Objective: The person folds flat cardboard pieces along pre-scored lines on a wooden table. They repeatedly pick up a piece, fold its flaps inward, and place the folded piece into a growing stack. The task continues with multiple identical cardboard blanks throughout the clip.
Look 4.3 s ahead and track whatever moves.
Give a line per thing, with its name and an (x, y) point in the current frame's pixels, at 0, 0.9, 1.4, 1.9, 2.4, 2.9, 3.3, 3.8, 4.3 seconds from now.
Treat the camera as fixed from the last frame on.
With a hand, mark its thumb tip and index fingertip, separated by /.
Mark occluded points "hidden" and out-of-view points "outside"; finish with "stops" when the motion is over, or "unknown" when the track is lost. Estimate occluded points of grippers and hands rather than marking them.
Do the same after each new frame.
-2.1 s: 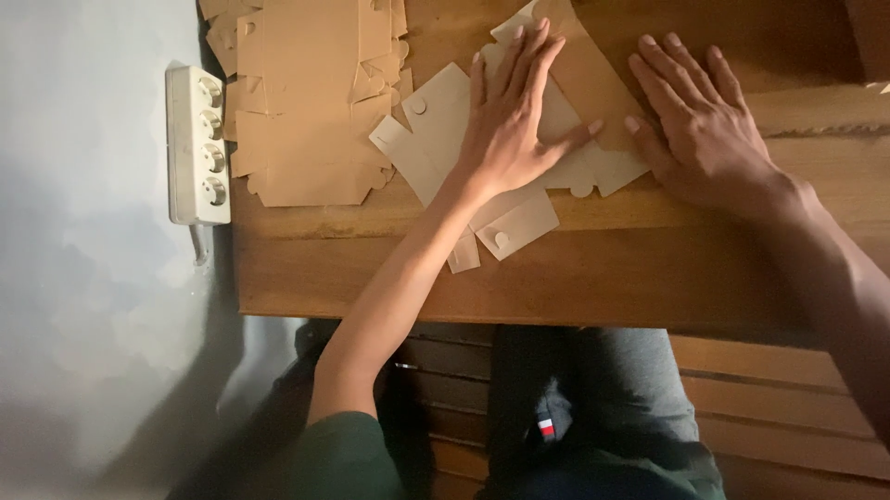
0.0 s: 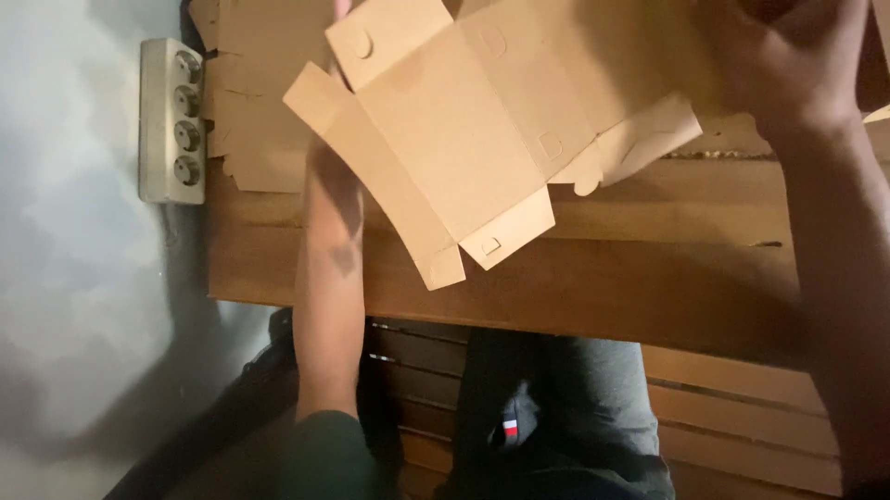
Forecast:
brown and white cardboard box blank: (494, 111) (502, 139) (515, 134) (506, 140) stops
left hand: (317, 3)/outside (555, 110)/(544, 64) (580, 130)/(521, 26) (589, 137)/(536, 38) (594, 141)/(538, 40) (591, 144)/(540, 46) (586, 141)/(539, 49) (590, 147)/(529, 51) (591, 146)/(529, 41)
right hand: outside/(757, 16) (549, 114)/(562, 77) (597, 106)/outside (590, 90)/outside unknown

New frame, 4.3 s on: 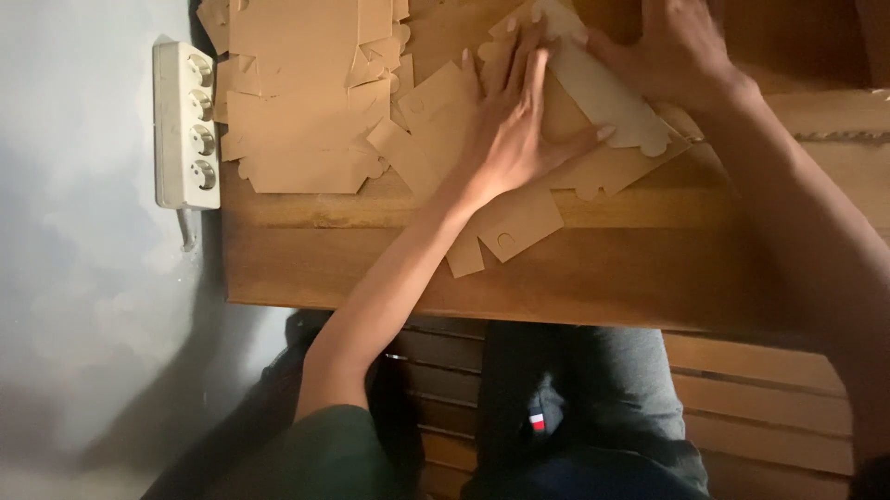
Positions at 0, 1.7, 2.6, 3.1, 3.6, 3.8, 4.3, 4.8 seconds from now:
brown and white cardboard box blank: (528, 133) (527, 134) (530, 132) (527, 135) (526, 134) (525, 134) (530, 134) (546, 129)
left hand: (614, 137)/(552, 35) (615, 130)/(552, 51) (613, 130)/(559, 44) (617, 135)/(549, 51) (611, 128)/(551, 55) (614, 132)/(546, 44) (614, 130)/(553, 30) (611, 111)/(581, 10)

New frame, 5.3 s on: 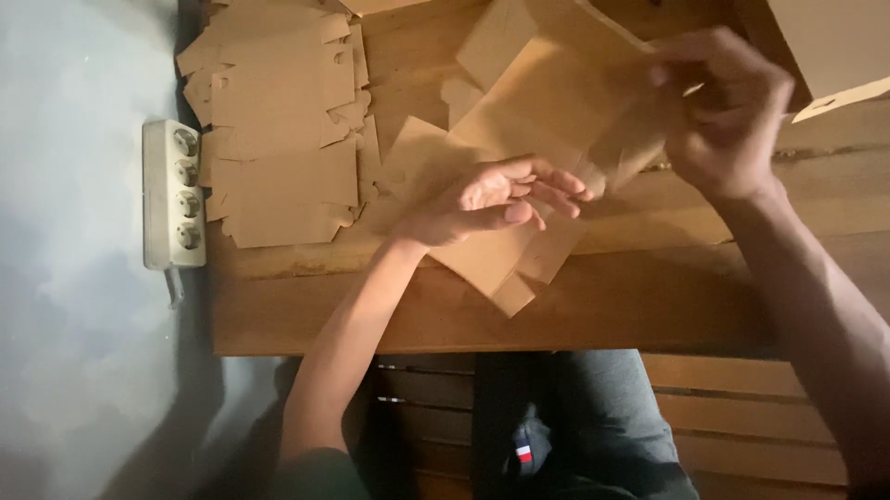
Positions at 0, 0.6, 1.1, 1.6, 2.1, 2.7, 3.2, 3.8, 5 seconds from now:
brown and white cardboard box blank: (526, 146) (545, 124) (492, 121) (505, 131) (506, 135) (499, 128) (498, 139) (489, 133) (497, 125)
left hand: (531, 217)/(574, 190) (397, 133)/(395, 127) (385, 81)/(389, 50) (532, 150)/(499, 70) (558, 213)/(545, 115) (554, 216)/(557, 203) (555, 221)/(557, 206) (549, 213)/(552, 187) (553, 228)/(558, 202)
right hand: (673, 73)/(648, 58) (663, 163)/(632, 152) (584, 182)/(545, 204) (604, 192)/(557, 167) (590, 199)/(576, 139) (594, 208)/(659, 134) (587, 201)/(668, 132) (546, 139)/(607, 67) (597, 214)/(657, 143)

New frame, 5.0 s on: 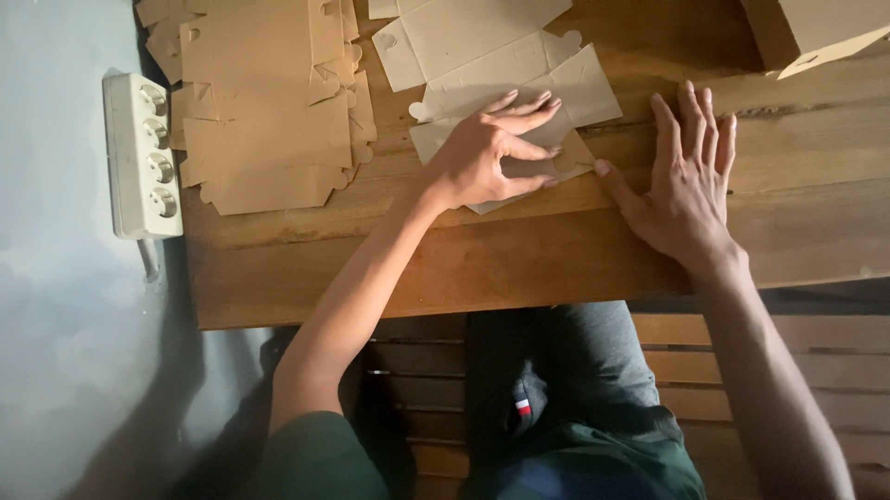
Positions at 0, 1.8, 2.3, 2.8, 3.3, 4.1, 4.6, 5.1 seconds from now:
brown and white cardboard box blank: (498, 76) hidden hidden hidden (522, 110) (519, 124) stops
left hand: (553, 184)/(558, 157) (457, 343)/(453, 340) (482, 384)/(472, 378) (487, 337)/(483, 333) (577, 131)/(570, 68) (561, 167)/(550, 90) (578, 161)/(568, 77) (575, 159)/(569, 78)

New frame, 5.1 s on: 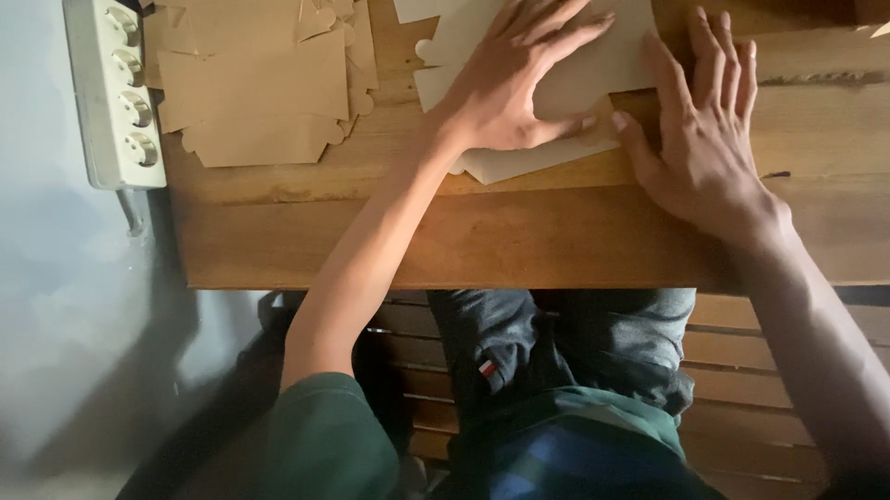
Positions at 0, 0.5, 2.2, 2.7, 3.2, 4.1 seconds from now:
brown and white cardboard box blank: (537, 72) (538, 70) hidden hidden (508, 103) (535, 5)
left hand: (605, 121)/(609, 18) (593, 118)/(595, 29) unknown
right hand: (620, 115)/(648, 35) (599, 75)/outside unknown

